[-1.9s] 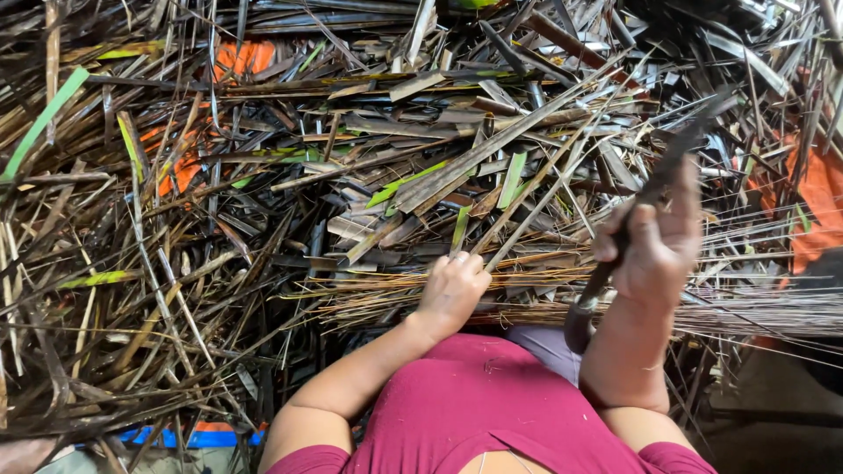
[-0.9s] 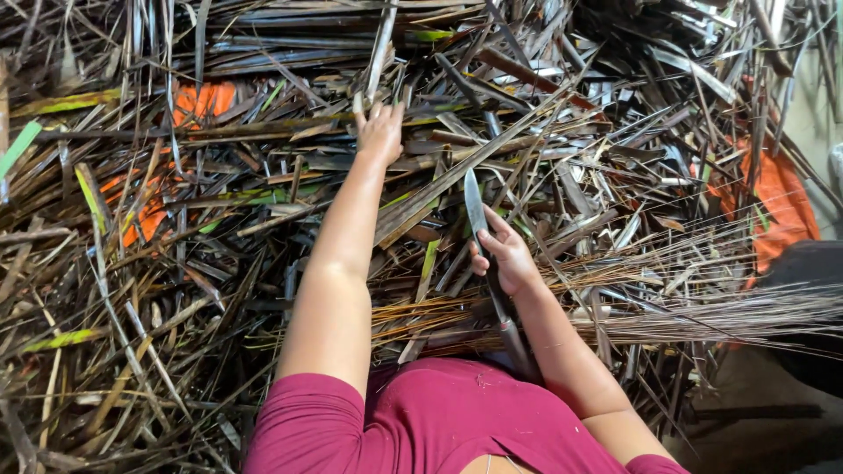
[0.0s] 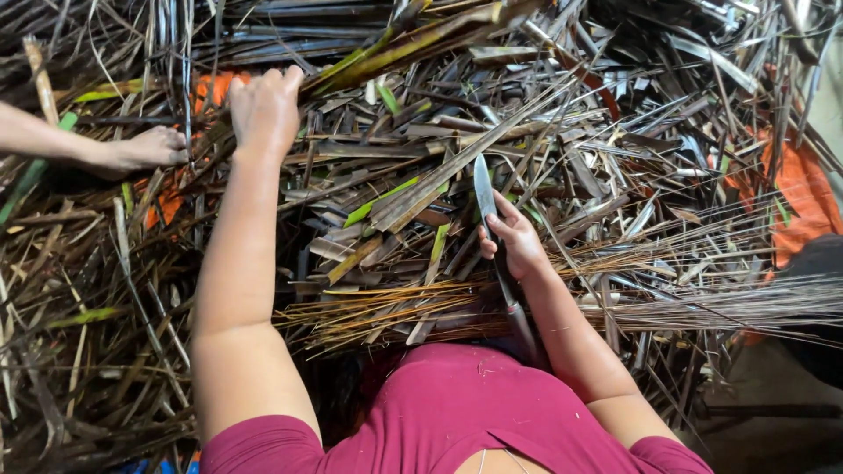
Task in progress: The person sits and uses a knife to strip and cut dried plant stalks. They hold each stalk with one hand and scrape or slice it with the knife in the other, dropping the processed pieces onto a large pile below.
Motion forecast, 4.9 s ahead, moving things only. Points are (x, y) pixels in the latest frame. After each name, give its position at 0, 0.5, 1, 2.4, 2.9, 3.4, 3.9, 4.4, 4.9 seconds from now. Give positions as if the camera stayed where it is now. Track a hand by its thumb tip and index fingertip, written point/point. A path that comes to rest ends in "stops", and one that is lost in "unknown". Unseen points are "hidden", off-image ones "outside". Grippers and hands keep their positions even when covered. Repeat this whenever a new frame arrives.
large knife with dark handle: (502, 261) (504, 265) (516, 261) (490, 271) (467, 276) (463, 272) (500, 232) (507, 256) (464, 273)
bunch of brown and green palm leaves: (323, 79) (372, 160) (385, 152) (343, 153) stops
long dark dried palm leaf: hidden hidden hidden (409, 222) (389, 241) (356, 261) (278, 299) (262, 288) (273, 260)
left hand: (286, 94)/(299, 82) (374, 181)/(375, 150) (399, 166)/(394, 158) (439, 219)/(443, 211) (435, 248)/(434, 237) (421, 231)/(422, 237) (413, 225)/(418, 221) (405, 221)/(414, 216) (406, 208)/(411, 218)
right hand: (488, 218)/(490, 186) (491, 212)/(486, 207) (506, 211)/(500, 211) (483, 261)/(491, 197) (467, 275)/(454, 219) (455, 257)/(450, 211) (492, 195)/(508, 154) (498, 199)/(501, 161) (454, 252)/(447, 205)

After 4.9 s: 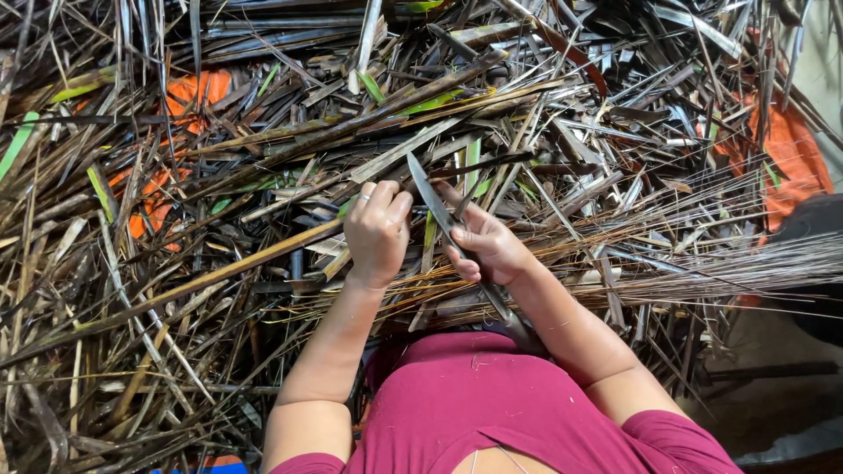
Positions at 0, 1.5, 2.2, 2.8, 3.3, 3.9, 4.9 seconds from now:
large knife with dark handle: (466, 253) (498, 224) (537, 215) (538, 211) (461, 258) (461, 243) (474, 239)
long dark dried palm leaf: (270, 253) (296, 293) (263, 280) (313, 280) (322, 266) (308, 279) (297, 281)
left hand: (403, 191)/(408, 201) (417, 213)/(418, 217) (386, 211)/(398, 203) (406, 228)/(403, 212) (414, 201)/(406, 199) (408, 197)/(417, 211) (410, 188)/(416, 191)
right hand: (455, 232)/(444, 185) (486, 194)/(486, 146) (539, 152)/(542, 116) (536, 171)/(542, 125) (454, 243)/(441, 185) (448, 221)/(443, 178) (455, 217)/(455, 163)

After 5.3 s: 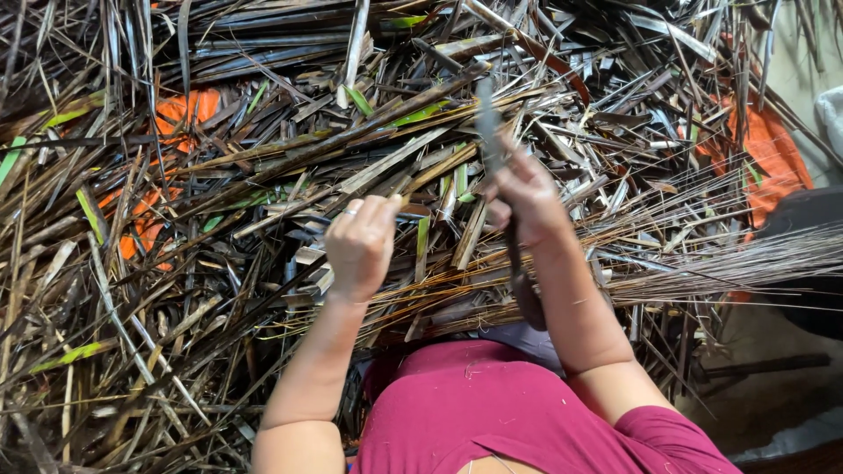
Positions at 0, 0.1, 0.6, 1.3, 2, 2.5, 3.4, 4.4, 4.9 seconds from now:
large knife with dark handle: (506, 204) (535, 187) (462, 253) (558, 191) (522, 218) (455, 270) (521, 213) (508, 215) (482, 241)
long dark dried palm leaf: (270, 295) (270, 302) (300, 302) (250, 313) (287, 299) (300, 284) (282, 320) (265, 303) (273, 312)
left hand: (392, 204)/(398, 206) (385, 207)/(389, 208) (411, 213)/(407, 213) (369, 250)/(367, 243) (386, 236)/(389, 226) (404, 213)/(394, 220) (400, 229)/(405, 226) (380, 213)/(390, 208) (397, 227)/(397, 220)
right hand: (498, 170)/(500, 125) (536, 145)/(546, 102) (446, 239)/(438, 188) (563, 154)/(578, 106) (515, 183)/(518, 136) (445, 252)/(431, 203) (514, 172)/(521, 135) (500, 181)/(506, 134) (471, 211)/(468, 160)

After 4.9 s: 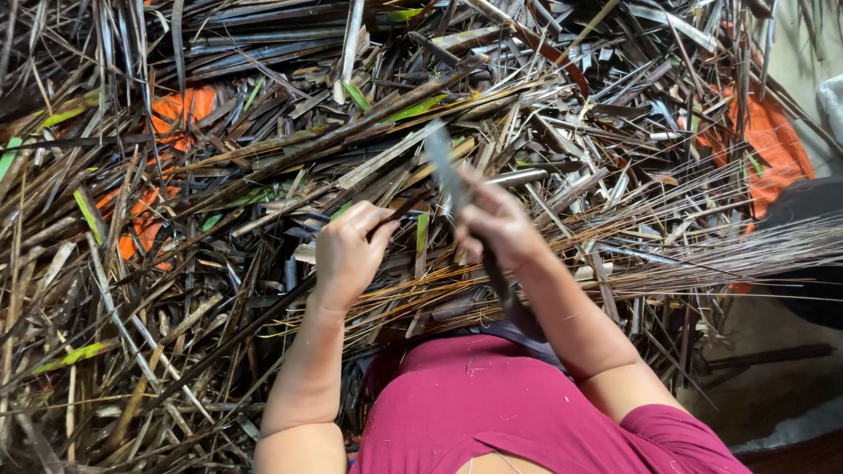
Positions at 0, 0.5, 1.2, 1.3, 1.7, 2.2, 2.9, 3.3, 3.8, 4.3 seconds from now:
large knife with dark handle: (479, 237) (480, 238) (451, 265) (451, 256) (472, 225) (504, 210) (516, 215) (464, 253) (481, 236) (491, 221)
long dark dried palm leaf: (270, 312) (283, 304) (293, 294) (293, 295) (281, 298) (267, 308) (267, 314) (275, 290) (280, 286) (254, 61)
left hand: (393, 224)/(394, 218) (401, 228)/(399, 220) (393, 219)/(386, 230) (395, 217)/(398, 227) (399, 217)/(408, 218) (385, 209)/(388, 207) (385, 213)/(392, 209) (397, 212)/(405, 210) (379, 194)/(390, 183) (201, 104)/(200, 96)
right hand: (468, 207)/(464, 156) (472, 211)/(466, 162) (436, 248)/(425, 198) (438, 238)/(427, 195) (460, 201)/(454, 180) (494, 168)/(497, 127) (505, 168)/(505, 125) (449, 233)/(442, 182) (472, 210)/(469, 158) (489, 215)/(464, 158)

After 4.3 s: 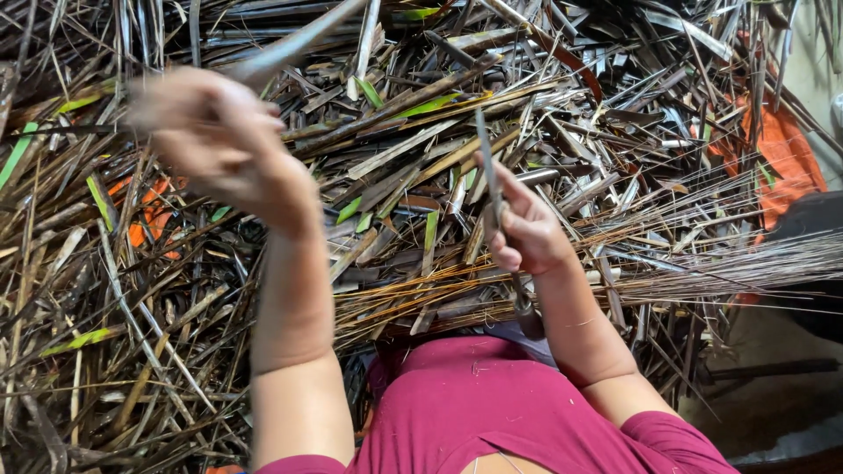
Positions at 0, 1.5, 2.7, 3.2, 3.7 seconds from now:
large knife with dark handle: (502, 224) (569, 153) (471, 217) (616, 155) (465, 242)
long dark dried palm leaf: (277, 55) (443, 174) (423, 186) (404, 207) (412, 190)
left hand: (223, 97)/(223, 89) (356, 200)/(352, 203) (416, 173)/(410, 178) (303, 189)/(298, 197) (426, 175)/(418, 174)
right hand: (501, 217)/(478, 159) (567, 97)/(571, 72) (457, 194)/(453, 145) (628, 103)/(634, 68) (447, 219)/(436, 164)

